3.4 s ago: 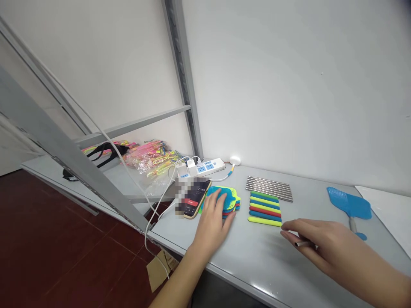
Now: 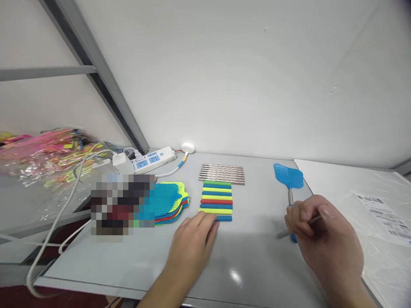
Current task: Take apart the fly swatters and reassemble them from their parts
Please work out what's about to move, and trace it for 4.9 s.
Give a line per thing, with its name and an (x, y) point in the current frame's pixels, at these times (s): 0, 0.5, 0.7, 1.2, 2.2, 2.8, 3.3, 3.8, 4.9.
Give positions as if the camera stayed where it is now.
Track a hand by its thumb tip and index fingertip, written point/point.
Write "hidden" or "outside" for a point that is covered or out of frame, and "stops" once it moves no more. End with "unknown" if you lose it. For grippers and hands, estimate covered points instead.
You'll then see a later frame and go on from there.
telescopic metal rod: (302, 226) (264, 221) (251, 221) (237, 168) (219, 164) (222, 165) stops
blue mesh swatter head: (289, 176) (289, 176) (289, 176) (289, 176) (289, 176) (289, 176) (289, 176) hidden (258, 243)
blue handle grip: (292, 229) (292, 229) (292, 229) (292, 229) (292, 229) (292, 229) (301, 219) hidden (372, 294)
left hand: (216, 225)/(217, 225) (223, 241)/(228, 232) (223, 241)/(226, 237) (238, 263)/(211, 261) (212, 236)/(214, 240) (221, 251)/(215, 263) (227, 259)/(242, 251) (218, 249)/(225, 236) (228, 269)/(239, 240)
right hand: (313, 205)/(304, 222) (256, 224)/(255, 224) (255, 230)/(251, 227) (240, 171)/(235, 172) (216, 162)/(214, 167) (272, 196)/(270, 196) (297, 218)/(295, 208) unknown

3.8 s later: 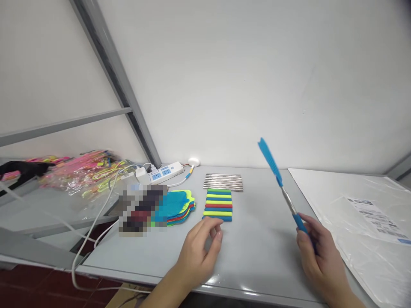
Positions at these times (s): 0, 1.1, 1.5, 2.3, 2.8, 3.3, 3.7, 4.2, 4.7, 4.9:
blue mesh swatter head: hidden (250, 233) (244, 246) (217, 236) (197, 232) (170, 209) stops
blue handle grip: hidden (327, 256) (316, 243) (357, 240) (268, 234) (210, 209) (205, 201) (217, 207) (203, 221) (237, 214)
telescopic metal rod: hidden hidden hidden (300, 237) (227, 239) (192, 207) (187, 203) (194, 217) (261, 165) (287, 175)
left hand: (218, 235)/(224, 226) (227, 255)/(234, 226) (218, 239)/(236, 235) (207, 221)/(211, 219) (180, 219)/(179, 230) (152, 234)/(155, 228) (178, 224)/(179, 206) (180, 218)/(178, 205) (243, 226)/(245, 213) (251, 211)/(250, 234)

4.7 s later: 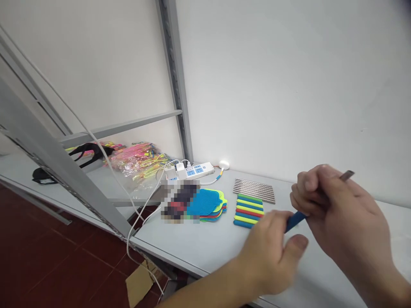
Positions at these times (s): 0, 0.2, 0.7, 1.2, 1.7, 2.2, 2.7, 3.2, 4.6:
blue handle grip: (293, 222) (317, 223) (329, 249) (341, 274) (336, 275) (308, 247) (314, 274) (244, 232) (258, 229)
telescopic metal rod: (340, 181) (364, 196) (379, 250) (406, 258) (405, 267) (372, 240) (337, 289) (378, 270) (369, 284)
left hand: (298, 236)/(295, 224) (306, 224)/(301, 246) (329, 270)/(316, 295) (336, 278)/(332, 300) (337, 279)/(326, 297) (315, 257)/(303, 259) (321, 269)/(307, 295) (251, 233)/(253, 231) (254, 228)/(259, 231)
right hand: (318, 171)/(310, 193) (350, 173)/(342, 198) (376, 229)/(354, 253) (395, 233)/(384, 260) (399, 247)/(388, 278) (368, 225)/(353, 241) outside/(403, 307) outside (395, 283)/(362, 287)

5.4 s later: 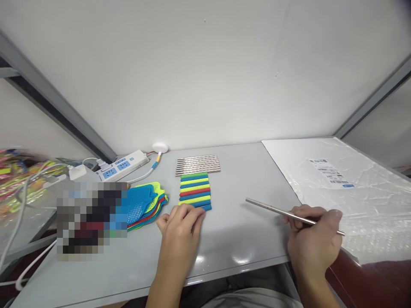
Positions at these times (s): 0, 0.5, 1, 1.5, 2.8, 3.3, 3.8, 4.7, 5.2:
blue handle grip: (202, 209) (194, 213) stops
telescopic metal rod: (294, 216) (264, 213) (268, 208) (251, 180) (192, 157) stops
left hand: (201, 213)/(205, 214) (252, 243)/(235, 208) (237, 242)/(236, 216) (198, 226)/(204, 221) unknown
right hand: (334, 213)/(302, 219) (297, 198)/(285, 213) (301, 199)/(284, 209) (268, 189)/(262, 184) (186, 156)/(184, 161) (194, 155)/(190, 160) (195, 154)/(192, 160) (253, 199)/(254, 183) (256, 202)/(253, 185)

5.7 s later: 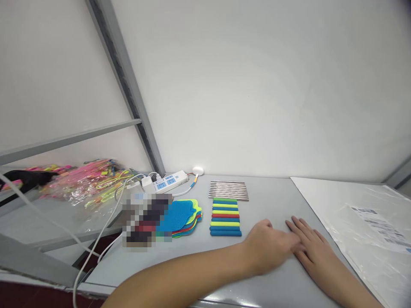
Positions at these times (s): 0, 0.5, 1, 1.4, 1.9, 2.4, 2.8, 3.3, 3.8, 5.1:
blue handle grip: (226, 234) (212, 229) hidden hidden hidden (259, 220) (266, 214) (267, 215) (268, 216) (278, 202)
telescopic metal rod: (227, 181) (227, 181) (227, 181) (226, 182) (228, 182) (260, 165) (280, 190) (276, 193) (273, 191) (292, 182)
left hand: (303, 249)/(296, 245) (247, 242)/(240, 242) (242, 236)/(233, 236) (241, 242)/(235, 240) (267, 270)/(262, 265) (265, 221)/(260, 231) (274, 212)/(275, 226) (274, 214)/(276, 222) (277, 219)/(276, 221) (273, 221)/(274, 216)
right hand: (292, 244)/(285, 224) (293, 258)/(289, 232) (245, 187)/(249, 194) (228, 180)/(228, 184) (230, 180)/(230, 183) (260, 172)/(255, 173) (279, 175)/(274, 185) (271, 183)/(272, 195) (263, 194)/(267, 210) (277, 186)/(276, 198)

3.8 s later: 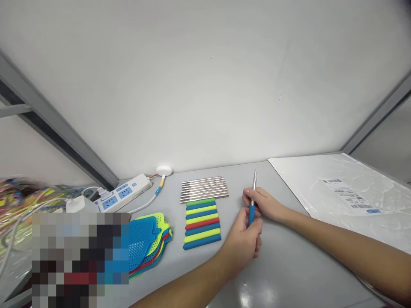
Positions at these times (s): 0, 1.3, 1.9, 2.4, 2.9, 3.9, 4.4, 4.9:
blue mesh swatter head: (136, 240) (136, 240) (136, 240) (136, 240) (136, 240) (136, 240) (143, 247) (124, 226)
blue handle grip: (251, 216) (260, 196) (258, 200) (254, 212) (238, 205) (249, 195) (250, 221) (250, 219)
telescopic metal rod: (254, 185) (273, 171) (264, 178) (240, 204) (222, 182) (235, 180) (227, 218) (228, 214)
left hand: (262, 219)/(261, 219) (257, 221)/(258, 213) (259, 225)/(266, 226) (229, 201)/(240, 201) (218, 172)/(227, 182) (232, 171)/(239, 176) (145, 292)/(146, 242) (65, 263)/(88, 247)
right hand: (244, 190)/(250, 208) (258, 177)/(258, 192) (250, 186)/(255, 202) (239, 215)/(249, 217) (241, 208)/(246, 223) (250, 196)/(246, 207) (243, 233)/(244, 234) (245, 228)/(244, 230)

